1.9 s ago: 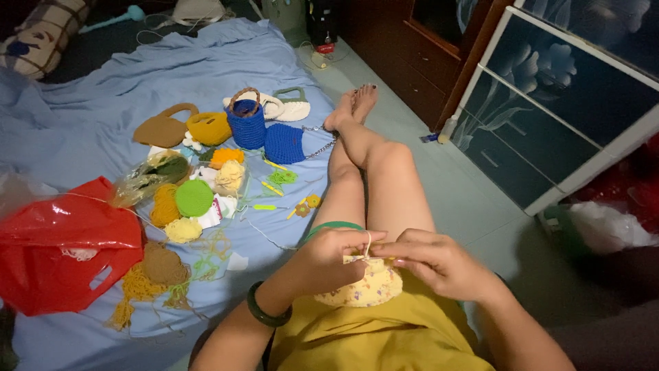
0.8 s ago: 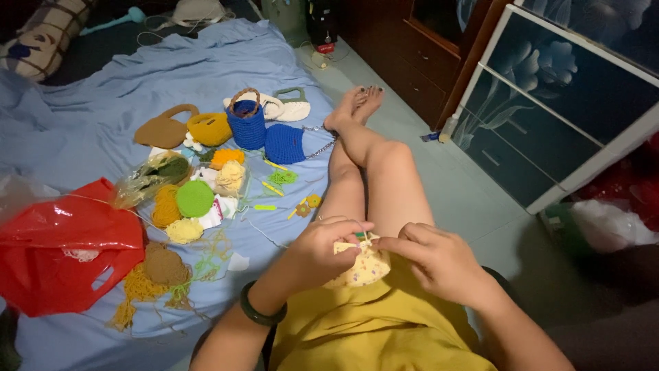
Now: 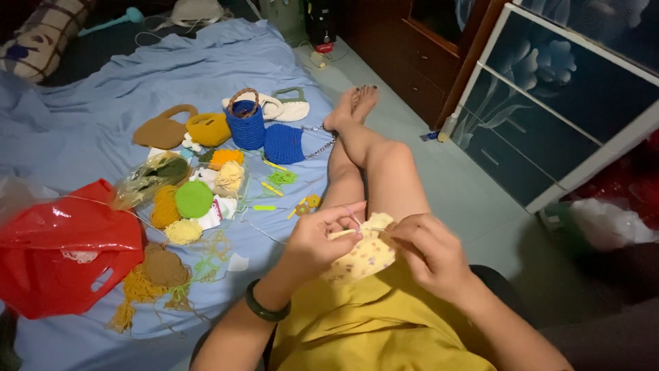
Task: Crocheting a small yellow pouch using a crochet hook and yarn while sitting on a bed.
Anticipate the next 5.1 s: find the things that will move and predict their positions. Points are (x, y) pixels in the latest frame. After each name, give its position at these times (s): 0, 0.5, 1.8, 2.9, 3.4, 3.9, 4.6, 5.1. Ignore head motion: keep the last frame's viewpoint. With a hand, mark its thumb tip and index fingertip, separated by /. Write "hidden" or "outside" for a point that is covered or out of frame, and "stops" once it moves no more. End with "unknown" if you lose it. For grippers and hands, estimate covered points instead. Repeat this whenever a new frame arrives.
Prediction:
pale yellow speckled crochet pouch: (366, 251) (367, 260) (357, 292) (359, 296) (358, 300) (361, 295) (362, 292) (359, 297)
yellow-handled crochet hook: (383, 235) (373, 242) (390, 255) (392, 258) (394, 260) (392, 257) (391, 254) (396, 256)
left hand: (363, 238)/(364, 213) (364, 247)/(374, 226) (360, 270)/(372, 261) (356, 276)/(382, 243) (354, 275)/(385, 244) (360, 273)/(384, 240) stops
right hand: (392, 239)/(384, 234) (395, 252)/(370, 239) (410, 246)/(392, 255) (403, 255)/(390, 257) (406, 256)/(393, 260) (395, 258)/(389, 256) (397, 255)/(389, 253) (403, 254)/(394, 255)

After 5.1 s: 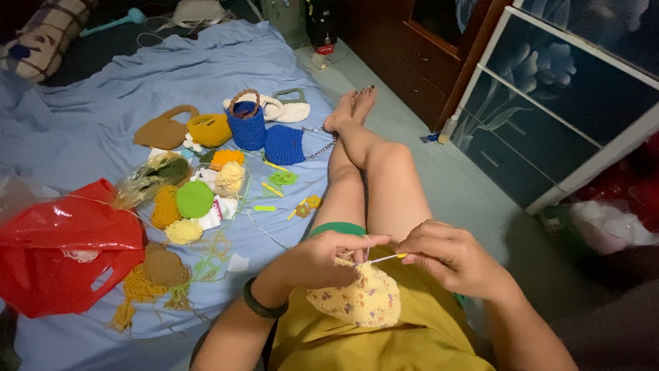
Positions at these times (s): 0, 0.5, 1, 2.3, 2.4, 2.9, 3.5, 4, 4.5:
pale yellow speckled crochet pouch: (359, 297) (363, 289) (362, 270) (363, 258) (363, 256) (367, 235) (362, 272) (365, 272) (360, 269)
yellow-handled crochet hook: (396, 256) (379, 257) (380, 244) (385, 235) (388, 240) (380, 235) (381, 239) (382, 248) (378, 245)
left hand: (356, 275)/(385, 237) (364, 270)/(382, 233) (360, 252)/(373, 240) (351, 242)/(355, 242) (350, 244)/(359, 242) (368, 236)/(372, 222) (353, 252)/(355, 248) (360, 257)/(369, 247) (354, 253)/(369, 239)
right hand: (403, 253)/(395, 254) (394, 256)/(368, 252) (403, 246)/(375, 239) (404, 241)/(390, 235) (403, 243)/(389, 237) (385, 242)/(375, 230) (400, 238)/(385, 242) (392, 248)/(371, 240) (399, 246)/(374, 242)

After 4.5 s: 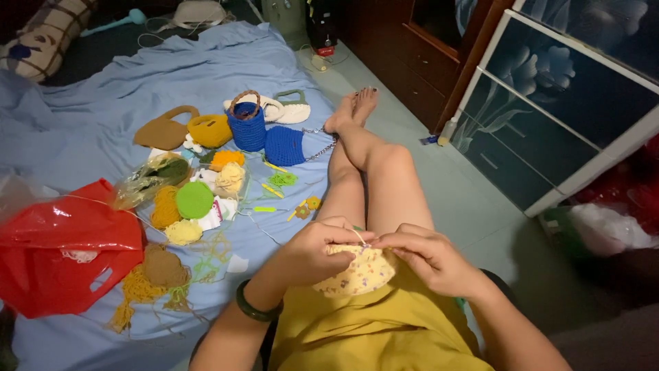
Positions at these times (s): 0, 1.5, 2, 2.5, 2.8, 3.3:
pale yellow speckled crochet pouch: (361, 271) (364, 248) (379, 225) (368, 258) (367, 273) (366, 272)
left hand: (355, 255)/(370, 241) (359, 242)/(362, 236) (369, 237)/(372, 213) (367, 247)/(369, 240) (362, 259)/(358, 254) (360, 260)/(355, 255)
right hand: (400, 248)/(375, 244) (400, 243)/(382, 233) (388, 247)/(380, 231) (404, 243)/(388, 243) (403, 245)/(389, 248) (403, 246)/(386, 249)

